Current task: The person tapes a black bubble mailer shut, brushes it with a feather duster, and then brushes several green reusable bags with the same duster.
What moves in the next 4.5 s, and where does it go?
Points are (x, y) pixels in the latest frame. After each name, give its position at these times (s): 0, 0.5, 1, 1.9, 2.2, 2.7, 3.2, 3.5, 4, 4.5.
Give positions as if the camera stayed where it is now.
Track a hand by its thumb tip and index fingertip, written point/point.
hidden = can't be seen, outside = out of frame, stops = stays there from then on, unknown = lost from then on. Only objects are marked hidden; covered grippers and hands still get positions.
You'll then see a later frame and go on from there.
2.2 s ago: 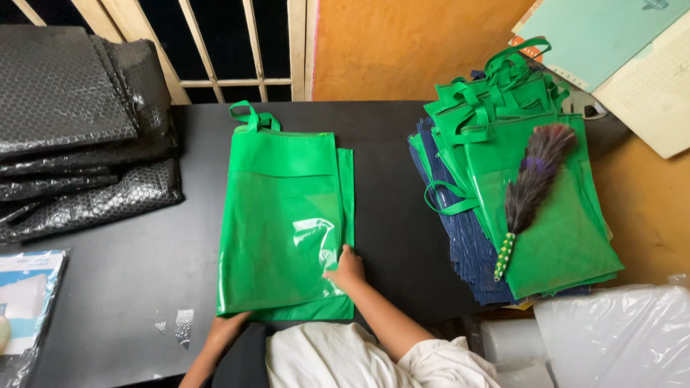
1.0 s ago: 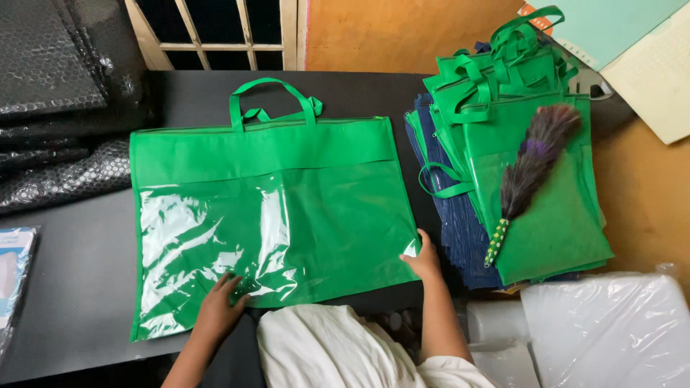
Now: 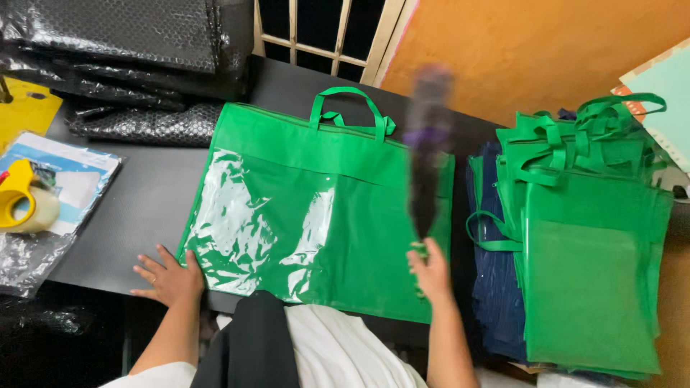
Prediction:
feather duster with green handle: (426, 172) (290, 185) (264, 235) (318, 173) (302, 273) (349, 193) (380, 197) (314, 234) (379, 196) (385, 237)
left hand: (189, 251)/(158, 247) (189, 254)/(158, 248) (189, 254)/(158, 248) (189, 254)/(160, 248) (191, 254)/(160, 248) (189, 254)/(161, 249) (187, 254)/(157, 249) (188, 255)/(158, 249) (188, 254)/(159, 250) (223, 262)/(187, 256)
right hand: (415, 255)/(420, 241) (339, 236)/(336, 223) (333, 260)/(327, 250) (345, 228)/(346, 218) (374, 284)/(368, 277) (385, 255)/(385, 244) (399, 258)/(402, 251) (378, 286)/(375, 274) (401, 258)/(403, 250) (432, 291)/(430, 283)

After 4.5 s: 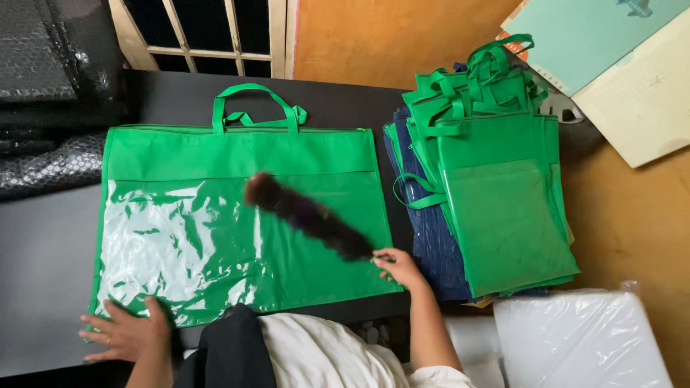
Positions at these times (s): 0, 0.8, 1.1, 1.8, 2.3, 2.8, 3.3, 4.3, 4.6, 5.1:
green reusable bag with clear front pocket: (244, 222) (244, 222) (244, 222) (244, 222) (244, 222) (245, 229) (249, 211) (224, 180) (239, 193) (250, 212)
feather duster with green handle: (317, 223) (355, 208) (315, 217) (492, 142) (507, 186) (507, 186) (507, 186) (507, 186) (507, 186) (507, 181)
left hand: (144, 300)/(99, 305) (160, 297)/(117, 303) (159, 298)/(117, 303) (158, 298)/(117, 303) (158, 296)/(117, 304) (143, 250)/(96, 254) (134, 237)/(134, 233) (43, 252)/(92, 227) (118, 263)/(111, 267) (138, 309)/(89, 313)
right hand: (375, 262)/(372, 255) (397, 256)/(396, 251) (374, 269)/(372, 261) (481, 222)/(490, 213) (418, 232)/(430, 213) (362, 206)/(380, 200) (363, 183)/(368, 179) (356, 227)/(362, 209) (357, 248)/(366, 220) (486, 231)/(513, 228)

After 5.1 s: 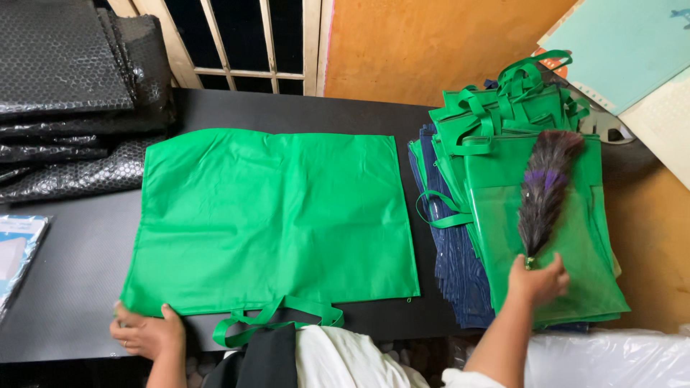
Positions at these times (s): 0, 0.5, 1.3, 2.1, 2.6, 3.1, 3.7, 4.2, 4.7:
feather duster with green handle: (542, 203) (499, 153) (265, 180) (235, 213) (293, 174) (313, 221) (301, 264) (319, 198) (371, 171)
left hand: (165, 307)/(122, 307) (188, 302)/(150, 304) stops
right hand: (518, 256)/(549, 254) (460, 239)/(457, 236) (322, 227)/(320, 220) (323, 245)/(320, 236) (342, 225)/(343, 216) (389, 246)/(387, 239) (385, 257)/(380, 252) (402, 241)/(399, 236) (411, 230)/(412, 225)

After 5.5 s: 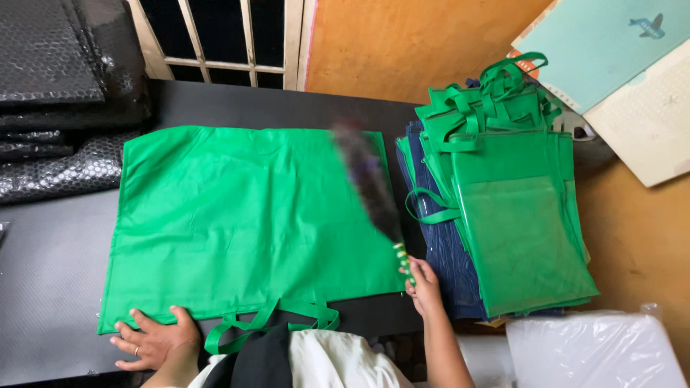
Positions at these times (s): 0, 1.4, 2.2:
feather duster with green handle: (373, 196) (441, 189) (516, 192)
right hand: (412, 264)/(407, 260) (459, 257)/(468, 247) (485, 260)/(498, 257)

